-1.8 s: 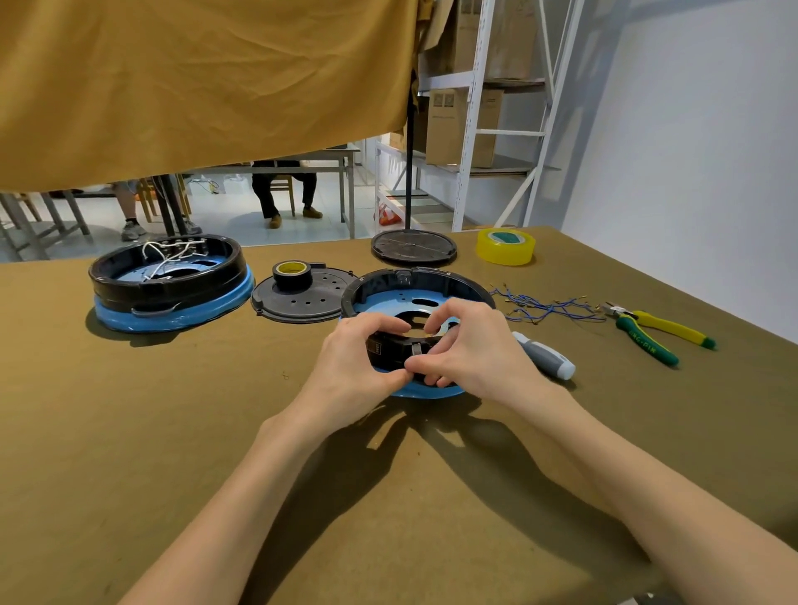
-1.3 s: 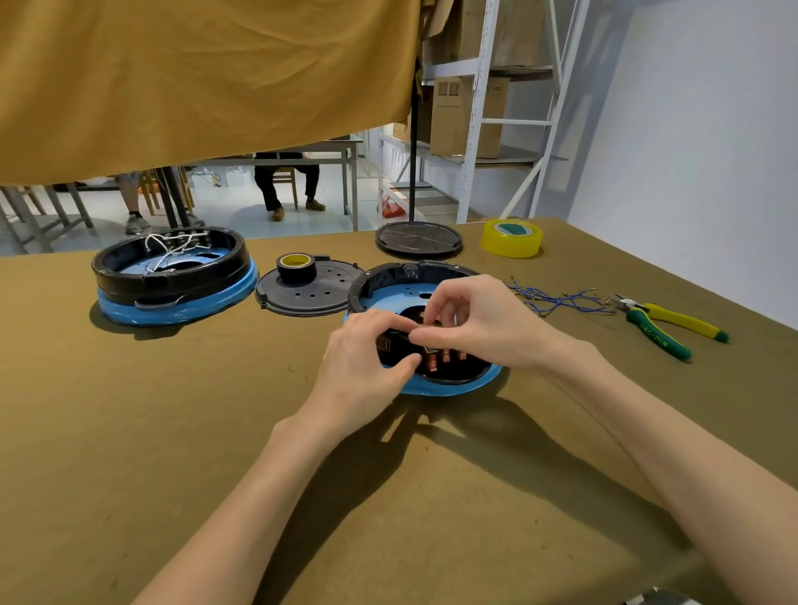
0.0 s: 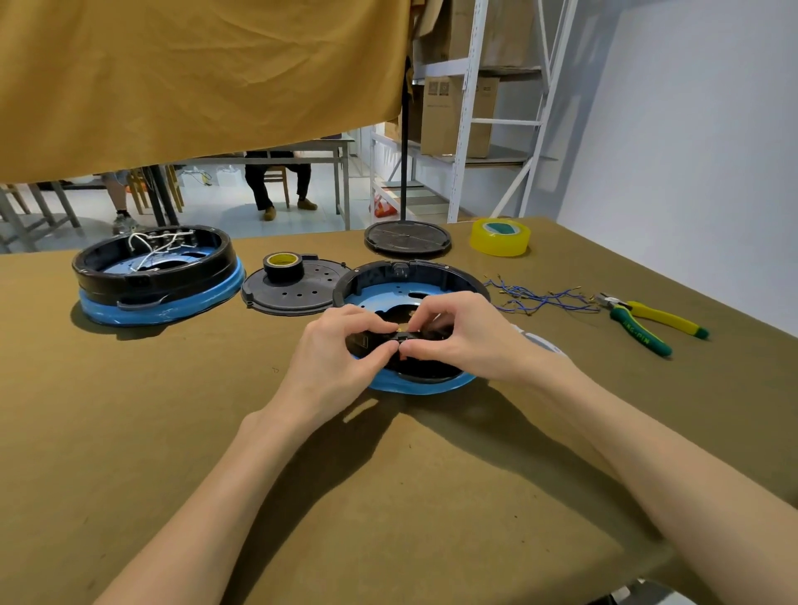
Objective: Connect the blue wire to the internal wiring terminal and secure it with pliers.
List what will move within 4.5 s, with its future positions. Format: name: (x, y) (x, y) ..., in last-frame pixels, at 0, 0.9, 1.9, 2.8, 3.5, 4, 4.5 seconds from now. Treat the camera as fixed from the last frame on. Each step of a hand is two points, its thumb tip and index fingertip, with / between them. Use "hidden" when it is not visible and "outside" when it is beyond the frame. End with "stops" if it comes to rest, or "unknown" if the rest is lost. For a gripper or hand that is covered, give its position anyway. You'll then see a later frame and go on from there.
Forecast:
screwdriver with gray and white handle: (536, 341) (536, 341) (536, 341) (536, 341) (520, 334) (528, 311) (579, 345)
left hand: (393, 342)/(393, 318) (371, 338)/(394, 319) (422, 343)/(389, 333) (409, 347)/(382, 333) (426, 342)/(406, 341) (385, 325)/(379, 290) (382, 326)/(387, 303)
right hand: (403, 342)/(406, 329) (386, 347)/(390, 332) (432, 342)/(429, 332) (416, 346)/(419, 309) (515, 336)/(522, 327) (530, 304)/(532, 297) (537, 309)/(527, 310)

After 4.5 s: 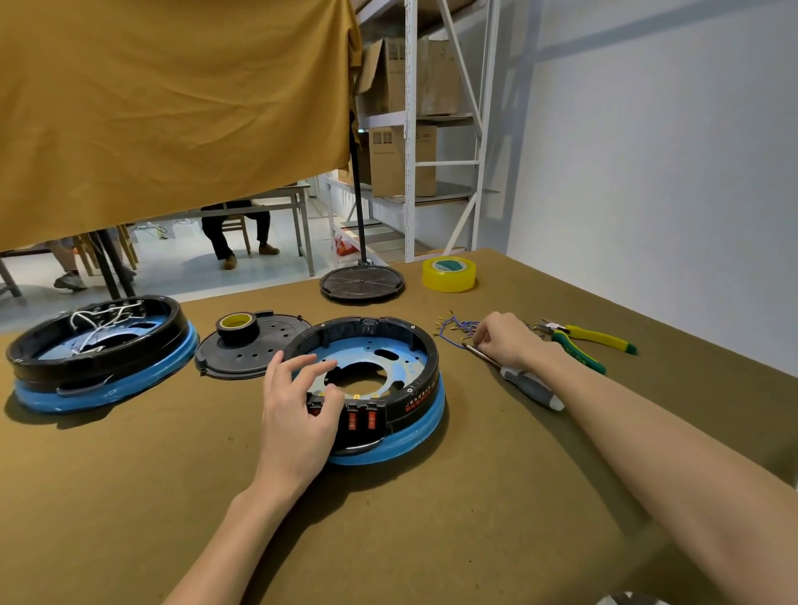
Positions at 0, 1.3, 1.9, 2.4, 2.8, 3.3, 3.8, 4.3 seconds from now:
black and blue round housing with red switches: (363, 387) (352, 389) (354, 389) (369, 405) (389, 442) (389, 448) stops
blue wire with brass connectors: (449, 331) (427, 340) (434, 338) (425, 368) (413, 396) (346, 427) (352, 413) (365, 426)
left hand: (332, 384)/(337, 359) (272, 369)/(258, 353) (271, 364)/(262, 348) (303, 367)/(283, 358) (333, 392)/(325, 352) (330, 392)/(336, 391) (329, 376)/(338, 389) (331, 391)/(343, 398)
right hand: (485, 343)/(477, 343) (467, 325)/(464, 330) (450, 306)/(447, 309) (436, 313)/(434, 314) (427, 327)/(420, 326) (372, 368)/(366, 372) (352, 373)/(362, 376) (336, 370)/(331, 390)

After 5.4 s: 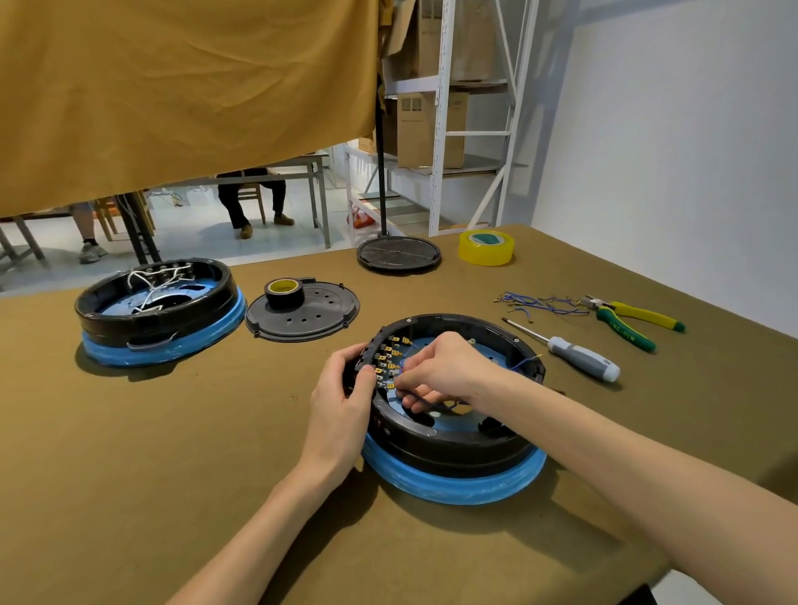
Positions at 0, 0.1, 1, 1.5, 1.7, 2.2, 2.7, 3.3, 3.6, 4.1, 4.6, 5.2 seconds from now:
blue wire with brass connectors: (471, 346) (417, 365) (489, 344) (406, 304) (436, 321) (512, 355) (525, 377) (525, 379) (524, 380) (436, 403) (445, 406) (433, 403)
left hand: (366, 363)/(366, 342) (366, 363)/(367, 341) (372, 362)/(373, 340) (374, 361)/(374, 346) (374, 361)/(374, 344) (368, 361)/(375, 342) (360, 362)/(375, 389) (364, 372)/(372, 390) (364, 372)/(375, 385) (374, 364)/(373, 344) (376, 348)/(385, 335) (367, 351)/(376, 338)
right hand: (396, 385)/(402, 380) (401, 383)/(412, 372) (397, 362)/(396, 360) (405, 346)/(404, 352) (407, 363)/(403, 362) (394, 384)/(397, 386) (396, 386)/(394, 390) (397, 391)/(395, 395) (397, 392)/(399, 401) (439, 350)/(437, 344) (403, 372)/(403, 368) (399, 371)/(391, 374)

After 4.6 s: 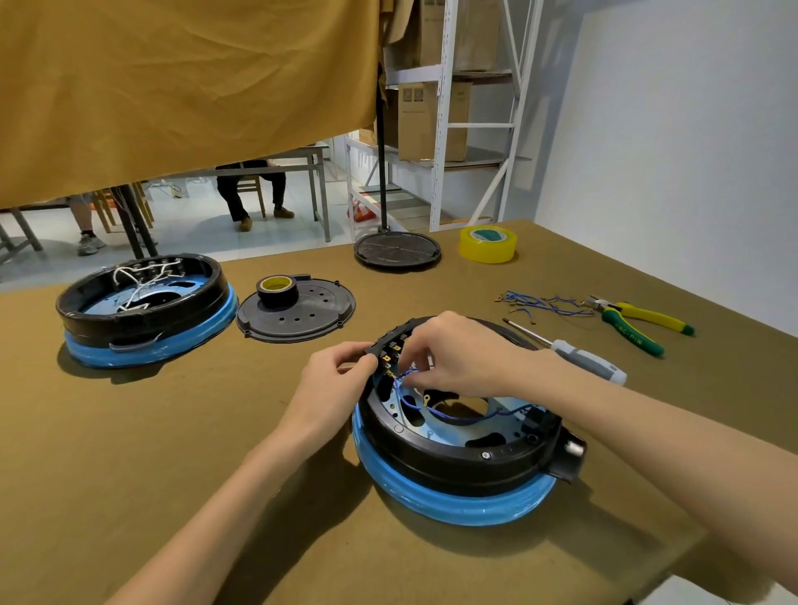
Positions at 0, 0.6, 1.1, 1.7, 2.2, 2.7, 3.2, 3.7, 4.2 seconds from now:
blue wire with brass connectors: (443, 414) (429, 411) (430, 415) (440, 422) (412, 382) (410, 391) (412, 345) (406, 295) (491, 346)
left hand: (370, 352)/(380, 338) (361, 356)/(371, 342) (359, 353)/(368, 340) (360, 352)/(368, 339) (361, 354)/(369, 342) (370, 370)/(366, 378) (360, 366)/(363, 380) (367, 367)/(372, 380) (368, 367)/(371, 384)
right hand: (399, 378)/(398, 373) (395, 376)/(386, 379) (396, 376)/(387, 378) (374, 387)/(388, 385) (417, 396)/(430, 402) (404, 398)/(435, 415) (416, 353)/(423, 357) (408, 299)/(391, 275) (429, 382)/(422, 386)

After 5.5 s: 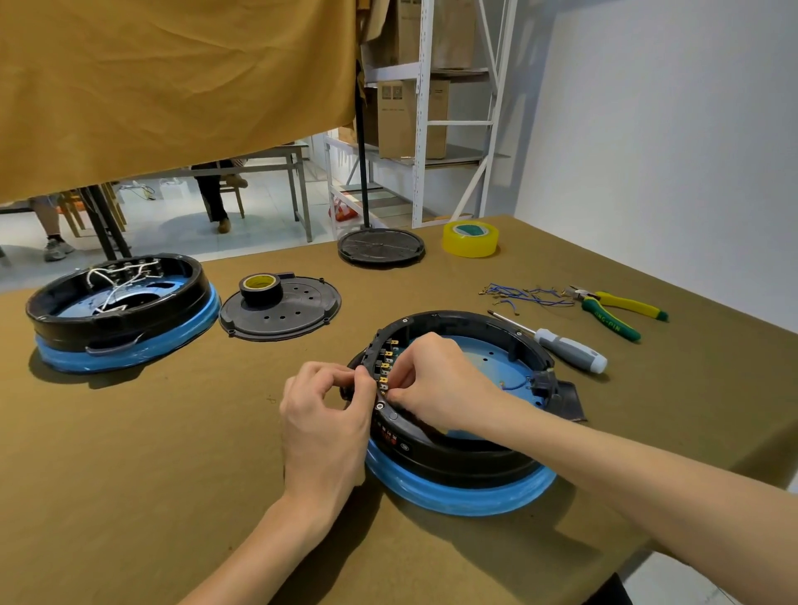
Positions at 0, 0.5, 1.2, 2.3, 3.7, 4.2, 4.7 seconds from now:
black and blue round housing with red switches: (459, 410) (458, 409) (463, 406) (463, 406) (463, 405) (460, 402) (472, 381)
blue wire with brass connectors: (516, 387) (514, 382) (432, 411) (445, 409) (440, 406) (440, 402) (471, 391)
left hand: (361, 373)/(363, 383) (359, 367)/(362, 377) (364, 363)/(366, 343) (358, 358)/(365, 347) (362, 363)/(371, 365) (361, 356)/(367, 354) (397, 350)/(388, 316)
right hand: (388, 386)/(385, 387) (382, 382)/(382, 380) (397, 362)/(394, 360) (398, 375)/(400, 379) (391, 371)/(393, 383) (387, 367)/(389, 378) (539, 277)/(534, 282)

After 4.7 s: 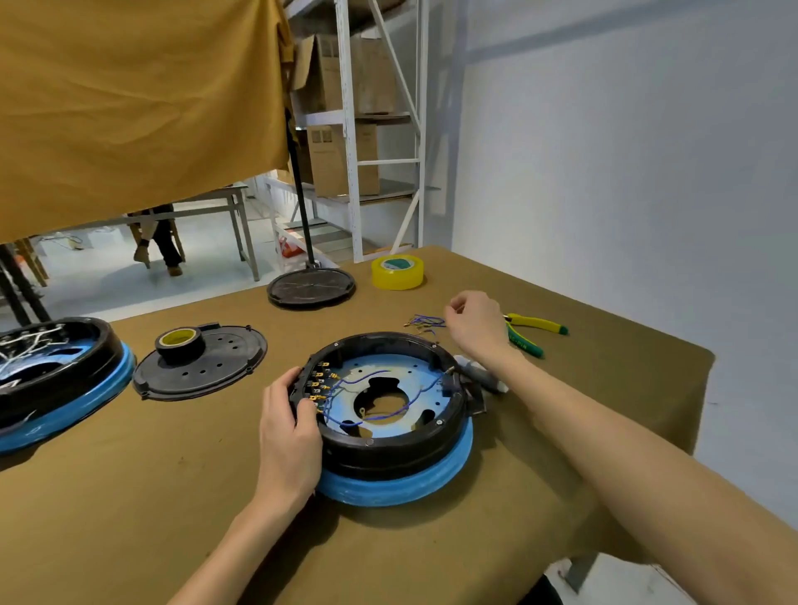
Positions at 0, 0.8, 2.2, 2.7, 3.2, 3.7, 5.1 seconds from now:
pliers with green and yellow handles: (526, 332) (499, 334) (384, 405) (364, 394) (368, 400) (370, 403) (352, 404)
left hand: (305, 395)/(301, 362) (313, 390)/(307, 359) (285, 408)/(303, 379) stops
right hand: (448, 307)/(445, 312) (486, 342)/(531, 327) (342, 406)/(377, 421) (360, 414)/(352, 373) (375, 419)/(364, 374) (376, 415)/(365, 369) (360, 380)/(357, 377)

